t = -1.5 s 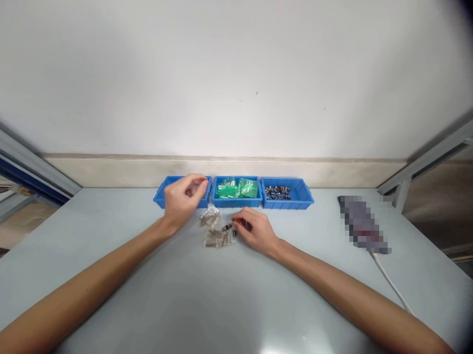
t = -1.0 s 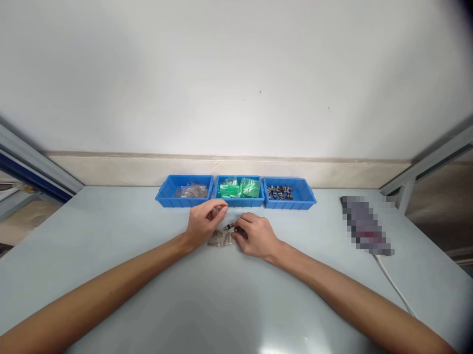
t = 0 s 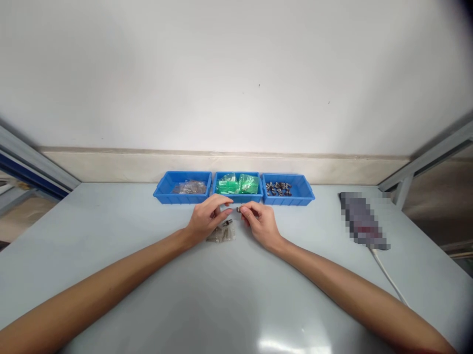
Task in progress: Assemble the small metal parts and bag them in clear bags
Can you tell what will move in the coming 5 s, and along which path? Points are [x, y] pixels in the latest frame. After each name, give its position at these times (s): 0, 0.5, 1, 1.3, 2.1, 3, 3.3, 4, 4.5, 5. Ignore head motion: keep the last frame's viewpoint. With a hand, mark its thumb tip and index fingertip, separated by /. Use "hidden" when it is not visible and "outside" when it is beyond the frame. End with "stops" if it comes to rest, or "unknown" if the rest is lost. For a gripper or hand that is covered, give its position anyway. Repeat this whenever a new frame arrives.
right hand: [242, 207]/[240, 215] [241, 210]/[238, 218] [240, 210]/[236, 217] [240, 213]/[235, 210] [240, 212]/[234, 212] [242, 211]/[235, 212] [242, 211]/[235, 213] [236, 217]/[232, 210] [234, 218]/[229, 212] [239, 213]/[235, 208]

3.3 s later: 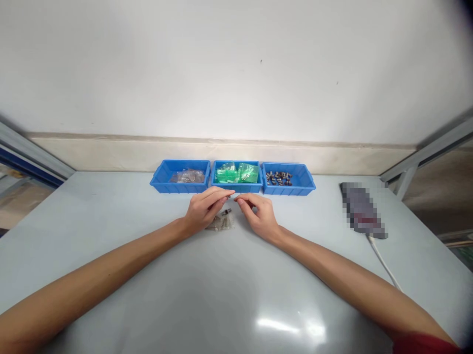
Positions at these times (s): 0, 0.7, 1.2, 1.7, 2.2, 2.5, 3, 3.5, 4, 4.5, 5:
right hand: [241, 201]/[233, 202] [235, 207]/[230, 200] [232, 207]/[228, 201] [237, 203]/[234, 197] [237, 204]/[232, 198] [239, 202]/[235, 198] [242, 201]/[235, 198] [243, 198]/[237, 196] [242, 199]/[236, 196] [235, 203]/[232, 197] [236, 202]/[232, 199]

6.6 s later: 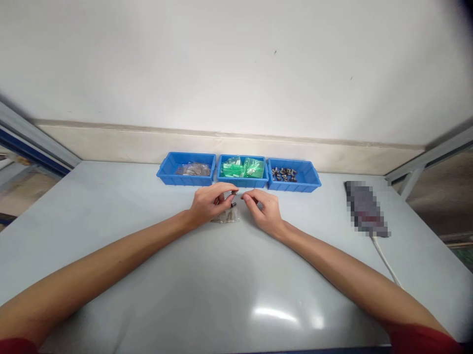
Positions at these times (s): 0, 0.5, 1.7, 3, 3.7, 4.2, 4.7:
small black and silver metal connector: [238, 195] [239, 192] [240, 194] [240, 194] [240, 193] [253, 180] [292, 160]
right hand: [246, 198]/[241, 203] [246, 198]/[241, 202] [244, 199]/[240, 194] [244, 199]/[241, 194] [245, 199]/[241, 193] [257, 184]/[254, 182] [295, 161]/[293, 163]

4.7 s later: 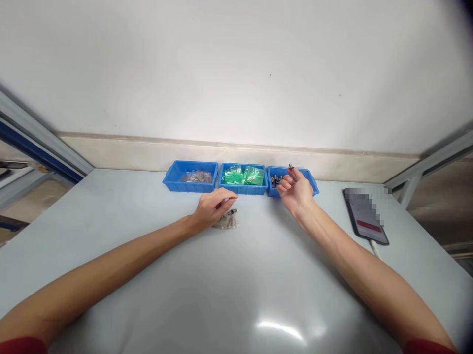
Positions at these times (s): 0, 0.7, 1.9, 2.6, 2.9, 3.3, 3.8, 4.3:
small black and silver metal connector: [232, 211] [232, 211] [241, 199] stops
left hand: [233, 200]/[237, 200] [225, 192]/[231, 189] [235, 198]/[238, 195] [237, 202]/[240, 201] [237, 203]/[240, 200] stops
right hand: [294, 168]/[292, 171] [237, 212]/[231, 211] [246, 202]/[242, 200] [246, 205]/[240, 205] [246, 206]/[241, 205] stops

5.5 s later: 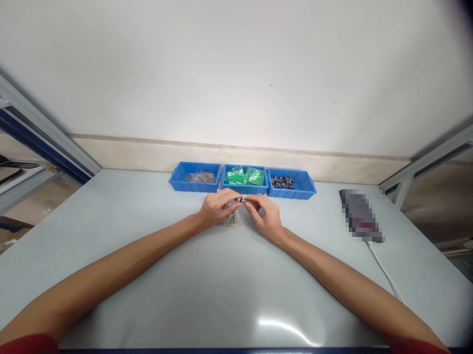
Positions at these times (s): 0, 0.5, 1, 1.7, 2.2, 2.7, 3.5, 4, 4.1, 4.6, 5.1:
small black and silver metal connector: [242, 200] [242, 199] [241, 199] [242, 199] [242, 199] [237, 201] [239, 198] [240, 197] [240, 197] [228, 187] [231, 188]
left hand: [241, 204]/[242, 199] [241, 204]/[242, 198] [241, 203]/[242, 198] [241, 203]/[242, 198] [239, 202]/[241, 198] [236, 205]/[238, 203] [239, 201]/[239, 199] [236, 199]/[242, 198] [235, 199]/[242, 197] [225, 191]/[228, 183] [231, 192]/[230, 185]

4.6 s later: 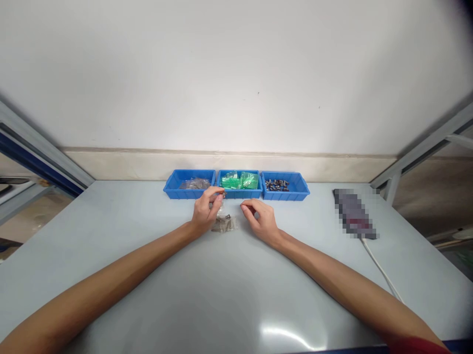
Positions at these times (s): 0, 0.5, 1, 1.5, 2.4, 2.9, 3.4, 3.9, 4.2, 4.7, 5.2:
small black and silver metal connector: [222, 193] [226, 194] [236, 201] stops
left hand: [220, 197]/[222, 189] [226, 197]/[225, 190] [232, 204]/[231, 199] [233, 206]/[233, 201] [234, 206]/[236, 203] stops
right hand: [244, 207]/[241, 211] [244, 207]/[241, 210] [243, 208]/[238, 201] stops

